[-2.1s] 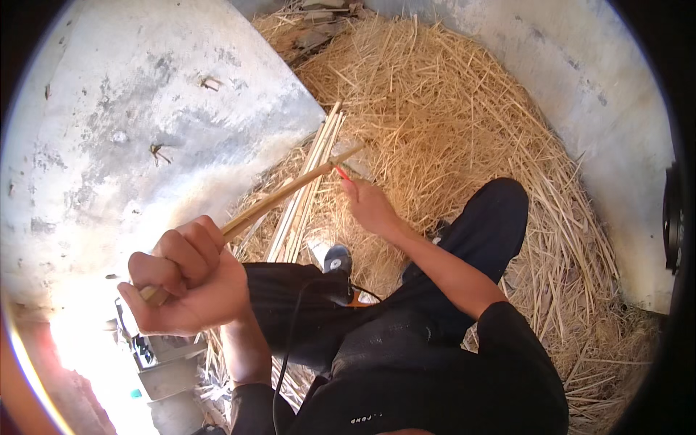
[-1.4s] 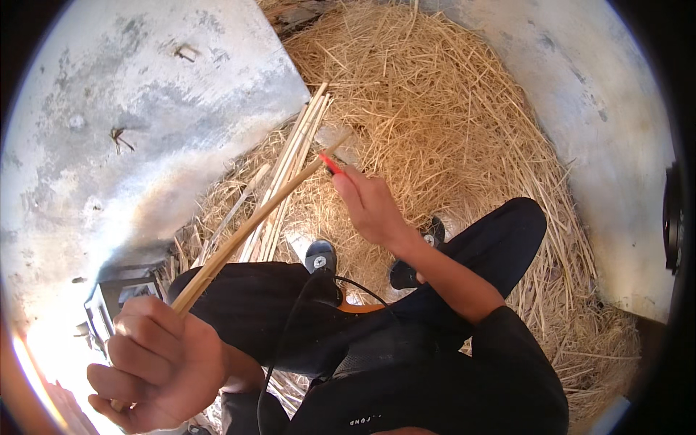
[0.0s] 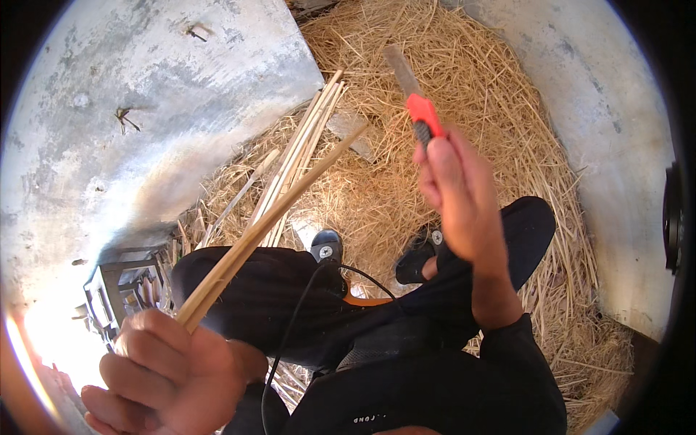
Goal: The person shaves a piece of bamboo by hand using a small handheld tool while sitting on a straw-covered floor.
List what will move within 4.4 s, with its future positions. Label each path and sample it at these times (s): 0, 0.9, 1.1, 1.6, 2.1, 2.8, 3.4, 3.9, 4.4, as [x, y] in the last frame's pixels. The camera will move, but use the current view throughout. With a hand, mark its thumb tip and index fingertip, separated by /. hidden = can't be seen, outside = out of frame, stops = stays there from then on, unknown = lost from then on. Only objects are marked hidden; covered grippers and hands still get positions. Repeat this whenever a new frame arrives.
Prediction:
long bamboo strip: [272, 214] [272, 227] [283, 219] [289, 224] [281, 240] [283, 233] [282, 236] [258, 225] [277, 231]
red utility knife: [423, 113] [324, 217] [317, 201] [302, 226] [354, 194] [346, 196] [337, 213] [321, 231] [345, 184]
left hand: [118, 374]/[96, 359] [127, 431]/[107, 391] outside/[143, 406] outside/[166, 433] [121, 430]/[153, 417] [116, 416]/[145, 405] [111, 408]/[135, 400] [102, 374]/[118, 363] [107, 396]/[114, 373]
right hand: [423, 153]/[409, 170] [336, 217]/[339, 224] [325, 219]/[330, 221] [330, 216]/[333, 215] [353, 210]/[357, 219] [346, 209]/[355, 221] [339, 228]/[350, 233] [333, 248]/[342, 246] [349, 196]/[352, 202]

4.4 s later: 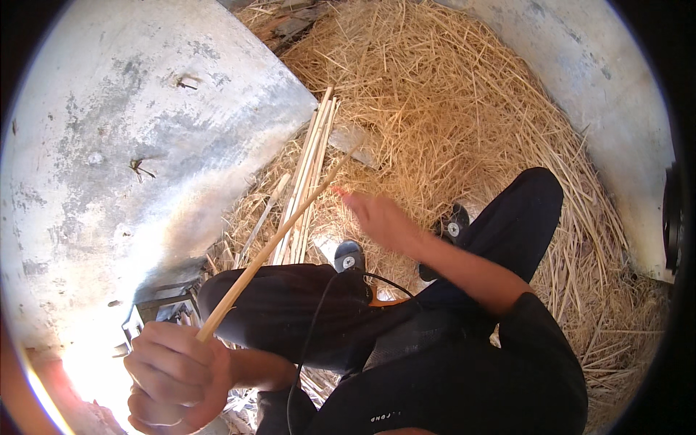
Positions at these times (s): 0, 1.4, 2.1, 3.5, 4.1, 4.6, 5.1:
red utility knife: [343, 194] [344, 174] [356, 165] [347, 179] [342, 204] [362, 174] [364, 174]
left hand: [135, 388]/[142, 366] [129, 350]/[146, 354] [117, 387]/[169, 388] [137, 386]/[164, 377] [125, 393]/[172, 384] [139, 376]/[171, 370] [129, 359]/[153, 359]
right hand: [347, 203]/[354, 209] [349, 182]/[360, 199] [359, 179]/[359, 183] [351, 192]/[361, 200] [352, 196]/[366, 205] [361, 184]/[376, 194] [362, 182]/[369, 186]

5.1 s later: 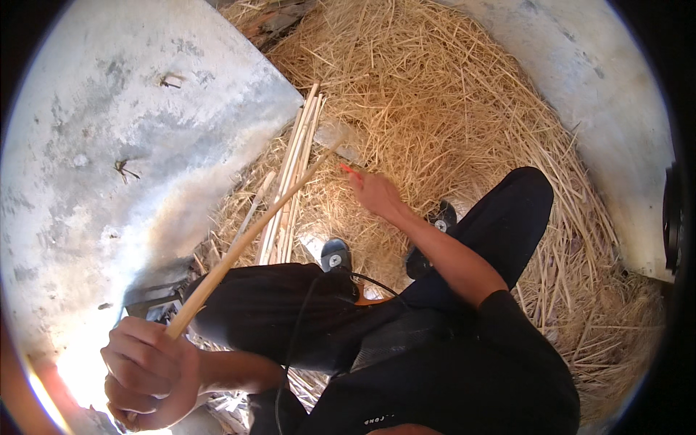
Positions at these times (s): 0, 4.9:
red utility knife: [350, 172] [354, 141]
right hand: [349, 180]/[355, 184] [356, 141]/[364, 149]

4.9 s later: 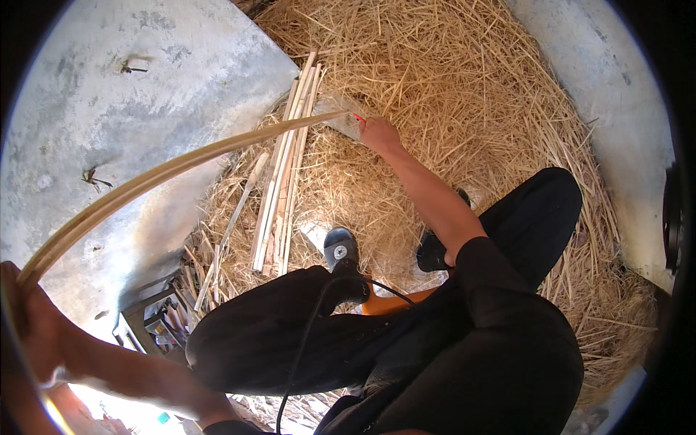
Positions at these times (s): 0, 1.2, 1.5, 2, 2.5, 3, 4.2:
long bamboo strip: hidden [182, 169] [175, 176] [44, 317] outside [203, 376] [227, 369]
red utility knife: [359, 119] [364, 133] [367, 106] [356, 106] [331, 169] [307, 224] [318, 218]
right hand: [362, 119]/[370, 127] [369, 143]/[373, 148] [370, 107]/[385, 122] [367, 121]/[370, 134] [336, 182]/[343, 185] [329, 247]/[335, 248] [333, 233]/[336, 225]

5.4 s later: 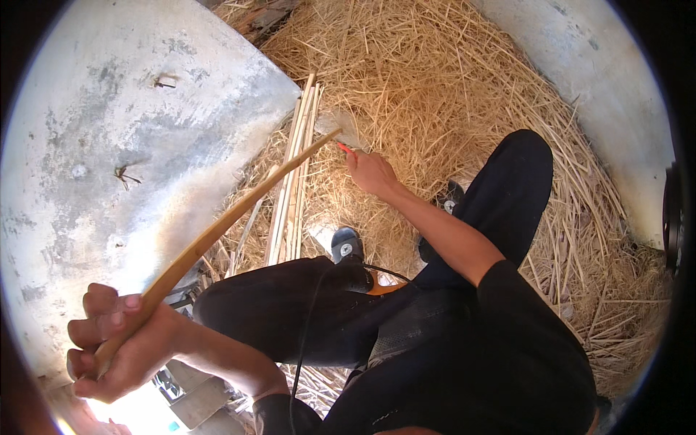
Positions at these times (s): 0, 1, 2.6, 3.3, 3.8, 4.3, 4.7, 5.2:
long bamboo strip: [228, 217] [201, 175] hidden hidden [205, 172] [204, 178] [201, 184] [198, 180]
red utility knife: [345, 149] [336, 139] [347, 129] [336, 122] [353, 136] [351, 134] [350, 126] [351, 145]
left hand: [69, 380]/[86, 338] [19, 276]/[48, 269] unknown
right hand: [350, 153]/[357, 165] [334, 142]/[340, 145] [347, 136]/[350, 146] [341, 130]/[349, 142] [348, 133]/[355, 143] [354, 133]/[361, 143] [353, 134]/[360, 143] [352, 146]/[360, 157]

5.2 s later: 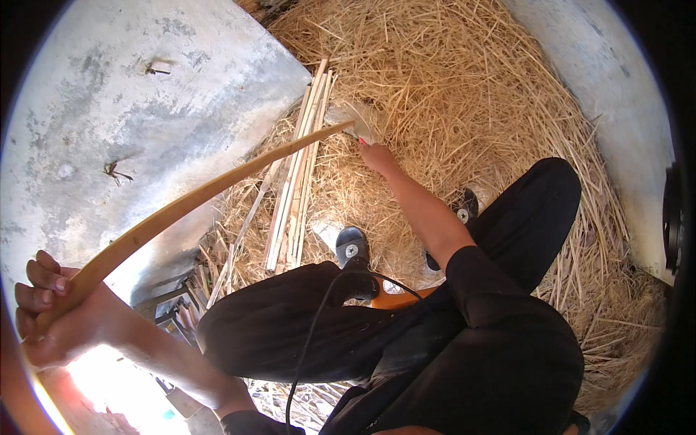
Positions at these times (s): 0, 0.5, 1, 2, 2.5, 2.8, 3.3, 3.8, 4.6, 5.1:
long bamboo strip: [194, 199] [194, 242] [182, 315] [236, 269] [243, 282] [243, 274] [231, 269] [228, 272] [227, 276] [227, 271]
red utility knife: [361, 141] [353, 101] [351, 121] [346, 180] [342, 193] [370, 152] [349, 159] [345, 177] [365, 170] [362, 152]
right hand: [363, 143]/[370, 154] [352, 108]/[360, 120] [364, 141]/[364, 151] [356, 196]/[366, 196] [354, 211]/[357, 205] [375, 170]/[379, 173] [359, 186]/[359, 172] [353, 192]/[363, 188] [369, 181]/[378, 173] [369, 167]/[373, 166]

